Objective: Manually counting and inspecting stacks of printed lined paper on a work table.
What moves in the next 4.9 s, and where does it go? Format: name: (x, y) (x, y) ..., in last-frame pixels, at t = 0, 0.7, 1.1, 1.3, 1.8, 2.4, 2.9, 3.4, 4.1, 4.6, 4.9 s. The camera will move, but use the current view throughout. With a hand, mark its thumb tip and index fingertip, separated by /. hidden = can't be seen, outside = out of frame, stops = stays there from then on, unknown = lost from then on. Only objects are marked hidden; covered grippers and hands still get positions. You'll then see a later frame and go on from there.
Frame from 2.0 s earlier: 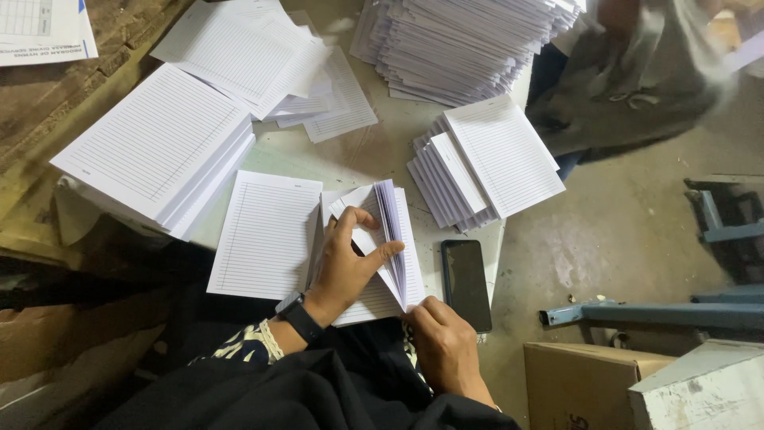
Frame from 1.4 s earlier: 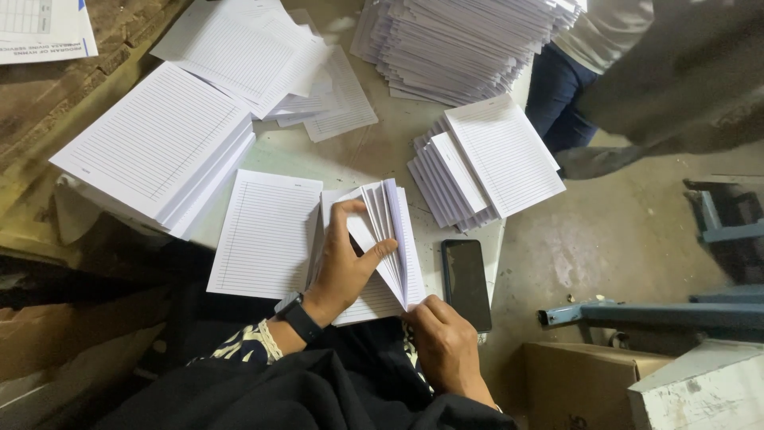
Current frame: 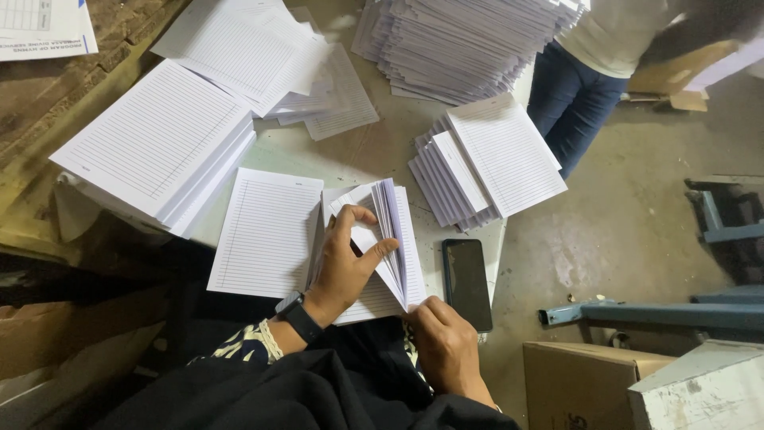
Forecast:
left hand: (396, 240)/(372, 223) (400, 243)/(376, 224) (399, 242)/(376, 224) (398, 242)/(376, 223) (379, 238)/(380, 219) (398, 242)/(377, 225) (396, 241)/(375, 224) (384, 239)/(362, 208) (399, 244)/(376, 225) stops

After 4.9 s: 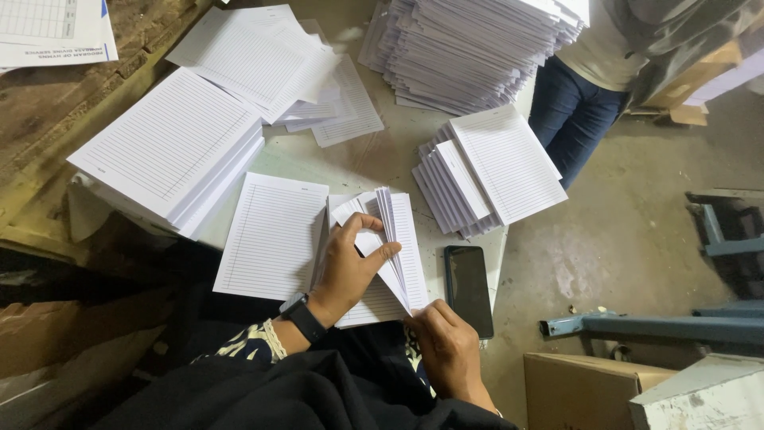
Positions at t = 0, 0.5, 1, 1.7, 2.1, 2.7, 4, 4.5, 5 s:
bundle of lined paper: (389, 253) (389, 254) (388, 254) (391, 253) (389, 253) (387, 254) (358, 249) (281, 285) hidden
lined paper sheet: (272, 236) (272, 236) (272, 236) (272, 236) (272, 236) (272, 236) (231, 206) (275, 224) (275, 238)
stack of lined paper: hidden hidden hidden hidden hidden hidden (388, 304) (388, 304) (392, 286)
left hand: (396, 245)/(380, 229) (397, 242)/(377, 232) (372, 240)/(358, 199) (405, 247)/(381, 238) (405, 249)/(382, 240) (398, 243)/(379, 239) (210, 248)/(214, 238) (254, 285)/(276, 248) (340, 279)/(346, 257)
right hand: (413, 317)/(418, 331) (415, 315)/(409, 322) (426, 315)/(429, 317) (408, 313)/(411, 325) (413, 313)/(409, 325) (409, 315)/(413, 322) (387, 299)/(392, 282) (287, 280)/(294, 254) (419, 314)/(428, 314)

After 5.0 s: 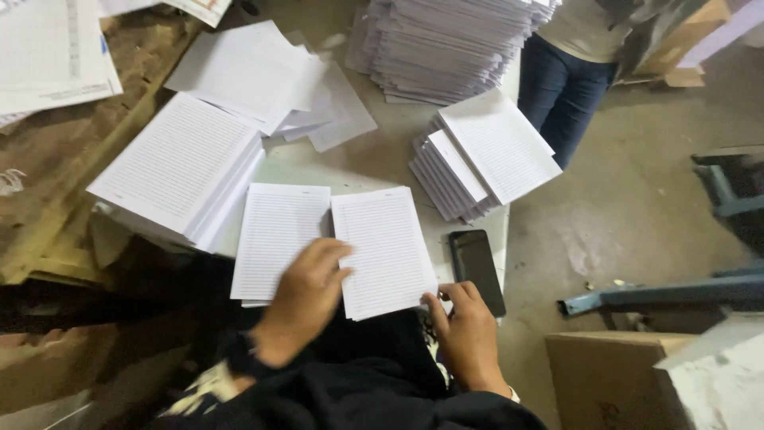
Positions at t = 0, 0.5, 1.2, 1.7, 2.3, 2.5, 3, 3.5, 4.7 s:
stack of lined paper: (383, 252) (474, 219) (442, 228) (442, 230) (449, 235) (444, 231) (440, 232) (419, 233) (396, 229)
left hand: (347, 271)/(351, 249) (372, 267)/(360, 223) (372, 318)/(359, 261) (374, 327)/(359, 275) (347, 233)/(359, 191) (345, 232)/(358, 198) (400, 239)/(405, 225) (401, 247)/(402, 247) (398, 243)/(395, 245)
right hand: (427, 297)/(437, 297) (419, 308)/(434, 291) (422, 299)/(433, 286) (423, 303)/(434, 281) (430, 307)/(437, 281) (430, 305)/(434, 283) (430, 305)/(434, 284) (427, 303)/(438, 294) (432, 281)/(449, 309)

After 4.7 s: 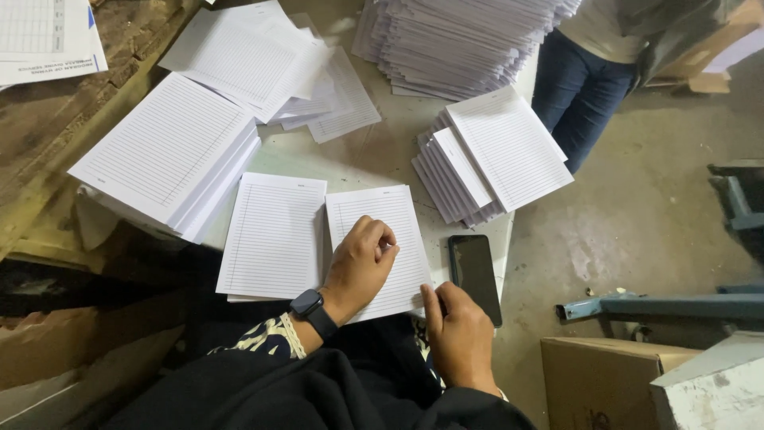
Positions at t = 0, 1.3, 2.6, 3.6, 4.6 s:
left hand: (394, 246)/(391, 249) (412, 254)/(376, 196) (406, 246)/(358, 184) (403, 241)/(379, 227) (406, 244)/(380, 227)
right hand: (426, 289)/(443, 319) (414, 312)/(417, 319) stops

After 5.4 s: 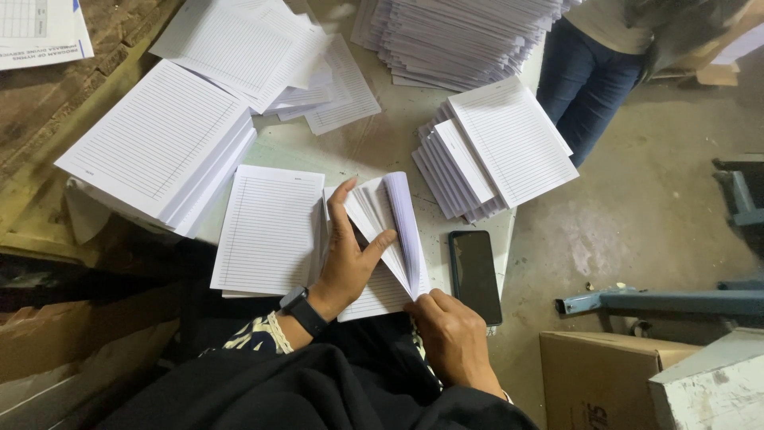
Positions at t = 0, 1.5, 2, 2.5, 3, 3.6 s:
left hand: (392, 231)/(353, 182) (402, 237)/(381, 222) (406, 238)/(379, 220) (405, 239)/(378, 220) (404, 238)/(377, 220) (380, 237)/(338, 178)
right hand: (417, 306)/(423, 318) (411, 305)/(425, 321) (412, 305)/(425, 320) (414, 304)/(425, 321) (414, 305)/(426, 322) (410, 314)/(433, 269)

